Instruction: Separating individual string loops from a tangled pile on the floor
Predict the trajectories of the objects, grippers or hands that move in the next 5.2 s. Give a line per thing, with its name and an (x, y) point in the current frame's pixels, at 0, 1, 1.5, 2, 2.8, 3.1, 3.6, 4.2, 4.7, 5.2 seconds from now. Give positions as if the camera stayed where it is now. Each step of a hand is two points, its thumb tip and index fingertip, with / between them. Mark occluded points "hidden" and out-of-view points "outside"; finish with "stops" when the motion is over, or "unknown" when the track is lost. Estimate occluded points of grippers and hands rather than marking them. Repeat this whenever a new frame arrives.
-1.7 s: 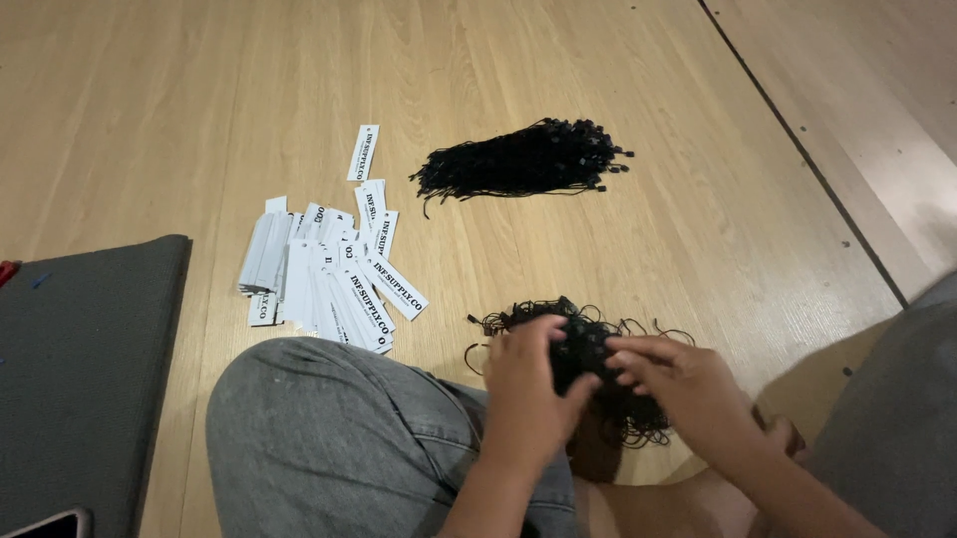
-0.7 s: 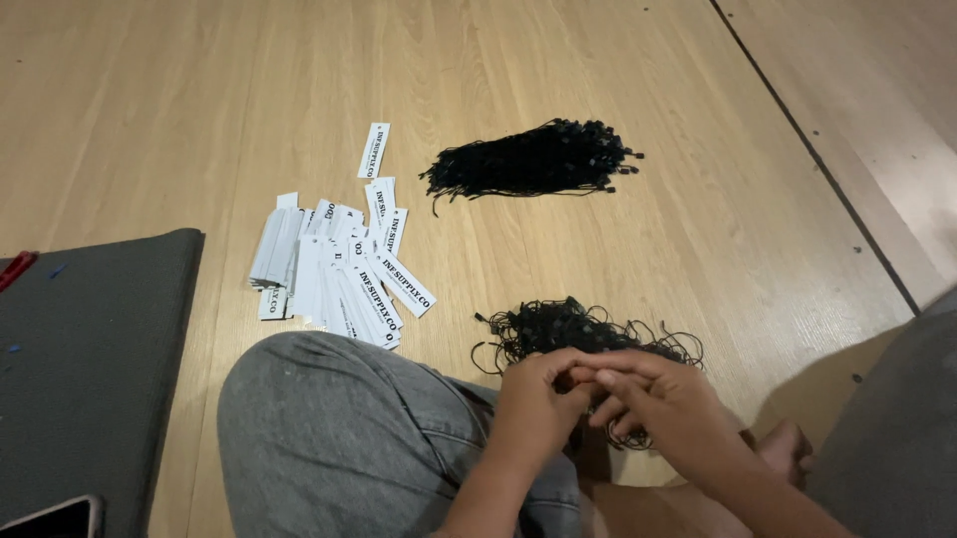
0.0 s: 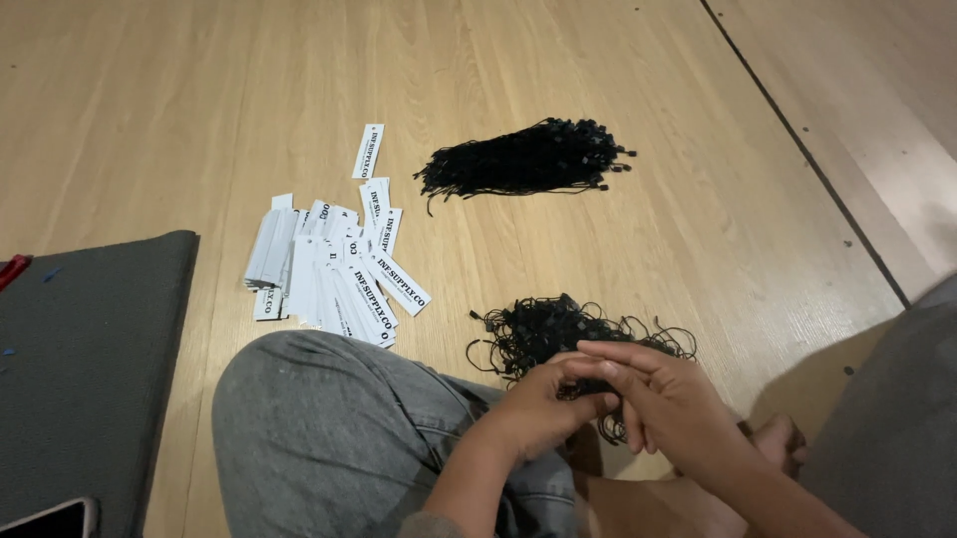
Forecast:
tangled pile of black string loops: (586, 344) (587, 365) (589, 363) (598, 366) (580, 350) (577, 351) (590, 363) stops
black string loop: hidden hidden hidden hidden hidden hidden hidden (656, 324) (570, 283) (549, 218)
left hand: (616, 394)/(617, 373) (534, 334)/(551, 339) (515, 328)/(533, 335) (541, 329)/(533, 319) (620, 378)/(613, 379) (605, 372)/(606, 385) (511, 327)/(532, 342) (510, 309)/(519, 313) (488, 274)/(492, 291) (477, 215)/(480, 227)
right hand: (604, 368)/(580, 349) (649, 351)/(645, 334) (672, 339)/(670, 328) (655, 353)/(651, 342) (625, 370)/(615, 362) (623, 370)/(618, 353) (663, 342)/(666, 332) (691, 327)/(687, 315) (653, 273)/(649, 273) (620, 202)/(609, 204)

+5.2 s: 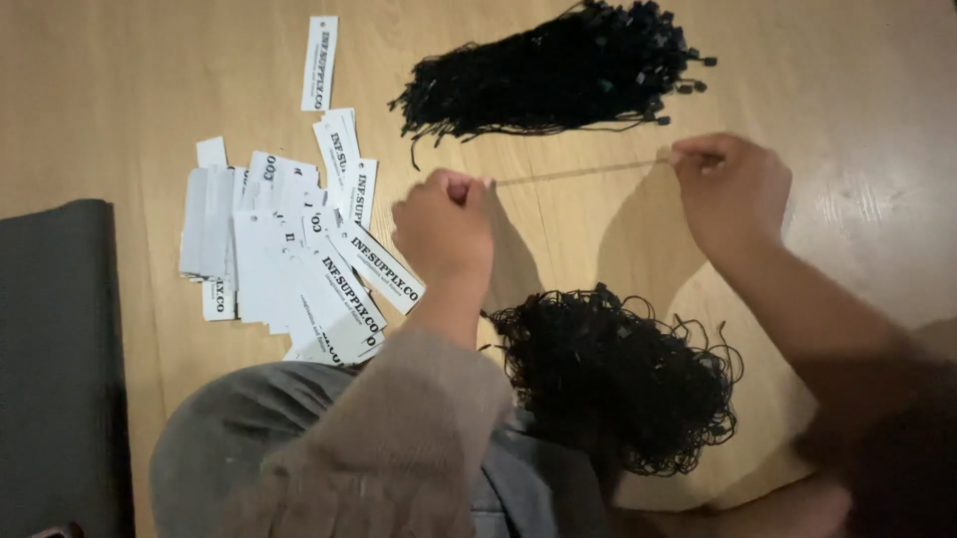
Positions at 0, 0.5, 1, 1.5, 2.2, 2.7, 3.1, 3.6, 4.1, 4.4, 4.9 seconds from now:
tangled pile of black string loops: (616, 377) (616, 377) (616, 377) (632, 381) (648, 375) (636, 361) (634, 364) (633, 363) (634, 366) (634, 366) (638, 375)
black string loop: (580, 172) (576, 136) (548, 140) stops
left hand: (480, 178)/(484, 197) (473, 139)/(472, 191) (627, 350)/(553, 305) (592, 366)/(538, 342) (626, 411)/(578, 359) (596, 406)/(564, 353) (588, 413)/(562, 354) (585, 415)/(561, 355) (585, 420)/(563, 360) (583, 415)/(559, 358) (609, 442)/(610, 401)
right hand: (688, 154)/(669, 155) (681, 113)/(701, 158) (705, 285)/(705, 288) (661, 436)/(684, 346) (753, 390)/(738, 340) (701, 433)/(699, 367) (697, 464)/(703, 364) (702, 467)/(684, 370) (721, 464)/(683, 380) (718, 463)/(687, 378) (694, 477)/(683, 368)

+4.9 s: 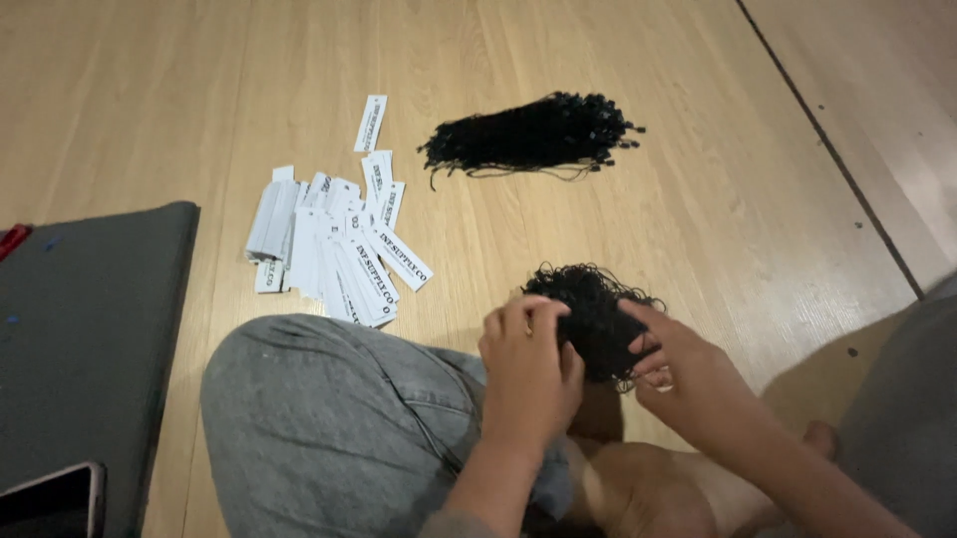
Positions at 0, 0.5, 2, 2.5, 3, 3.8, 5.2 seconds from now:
left hand: (568, 349)/(567, 315) (588, 371)/(599, 333) (526, 305)/(533, 304) (546, 302)/(550, 317) (541, 306)/(548, 327) (572, 324)/(575, 349) (492, 314)/(505, 307)
right hand: (636, 384)/(623, 303) (613, 386)/(588, 349) (658, 347)/(643, 342) (645, 338)/(623, 352) (585, 370)/(596, 330) (611, 358)/(601, 344) (682, 328)/(698, 308)

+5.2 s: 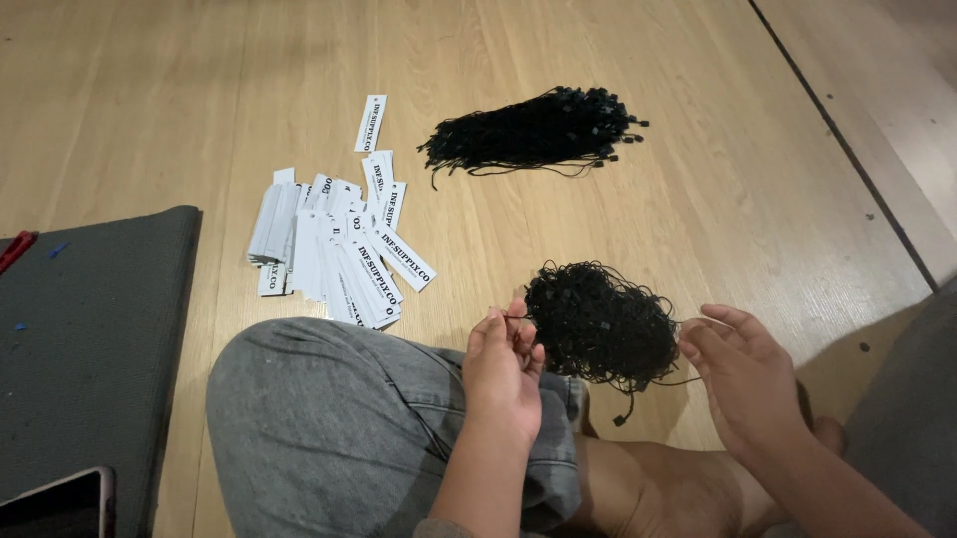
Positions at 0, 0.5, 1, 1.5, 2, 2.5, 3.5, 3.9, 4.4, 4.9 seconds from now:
black string loop: hidden hidden hidden hidden (671, 306) (662, 283) (588, 272) (552, 224) (538, 199) (536, 160)
left hand: (494, 315)/(507, 308) (601, 346)/(581, 297) (611, 354)/(617, 362) (535, 329)/(553, 326) (514, 326)/(528, 320) (531, 298)/(536, 294) (560, 281)/(579, 284) (486, 245)/(500, 244) (471, 208)/(477, 209) (476, 168)/(474, 171)
right hand: (687, 328)/(703, 307) (635, 342)/(646, 325) (628, 352)/(633, 333) (681, 320)/(678, 321) (687, 310)/(689, 309) (702, 287)/(704, 288) (602, 274)/(612, 264) (606, 212)/(618, 209) (586, 184)/(603, 188) (594, 159)/(599, 159)

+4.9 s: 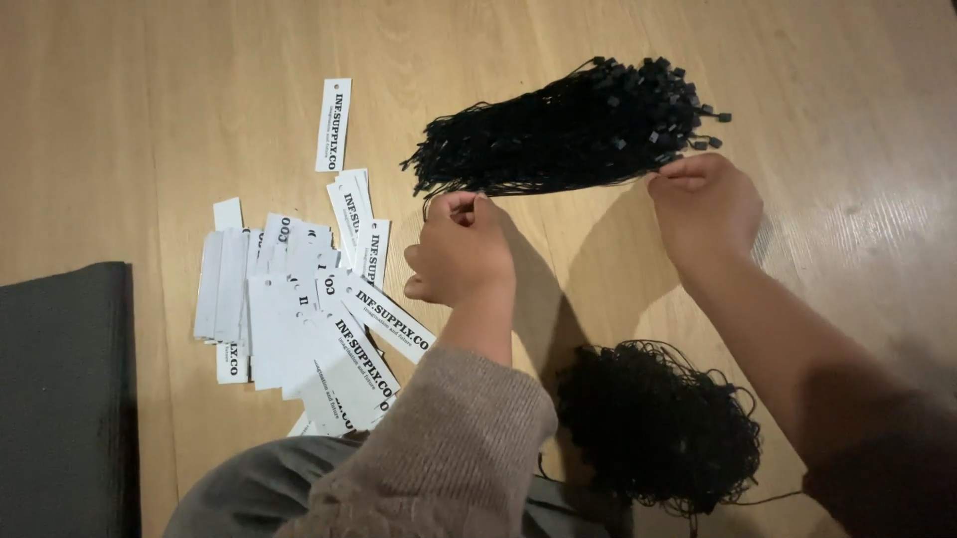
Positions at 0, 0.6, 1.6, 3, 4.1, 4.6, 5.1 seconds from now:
tangled pile of black string loops: (658, 426) (658, 426) (663, 441) (669, 443) (682, 445) (684, 444) (667, 452)
left hand: (483, 206)/(481, 207) (494, 240)/(454, 242) (584, 446)/(574, 414) (643, 522)/(621, 494) outside/(635, 504) outside/(640, 505) (588, 494)/(576, 462)
right hand: (651, 184)/(658, 182) (692, 221)/(696, 209) (754, 430)/(750, 414) (692, 508)/(676, 484) outside/(662, 516) (652, 535)/(652, 524) (699, 501)/(703, 480)

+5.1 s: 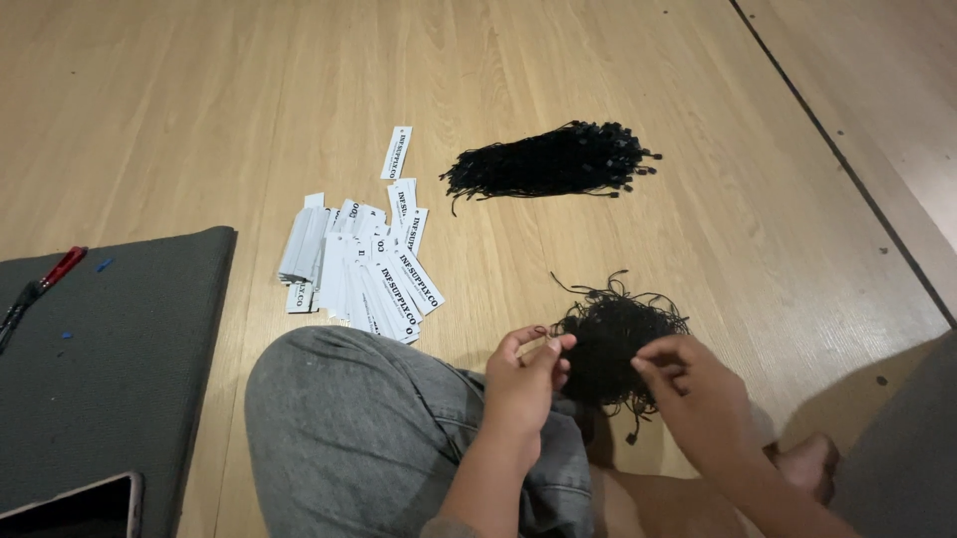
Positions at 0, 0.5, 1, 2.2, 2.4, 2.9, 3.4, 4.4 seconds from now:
left hand: (555, 343)/(549, 330) (546, 334)/(525, 323) (607, 392)/(606, 388) (522, 336)/(529, 334) (512, 338)/(517, 333) (515, 332)/(518, 334) (603, 397)/(609, 364) (548, 346)/(557, 348)
right hand: (637, 367)/(641, 358) (685, 341)/(691, 336) (620, 395)/(622, 376) (699, 338)/(703, 336) (693, 339)/(697, 336) (695, 341)/(702, 336) (615, 392)/(618, 373) (665, 350)/(669, 344)

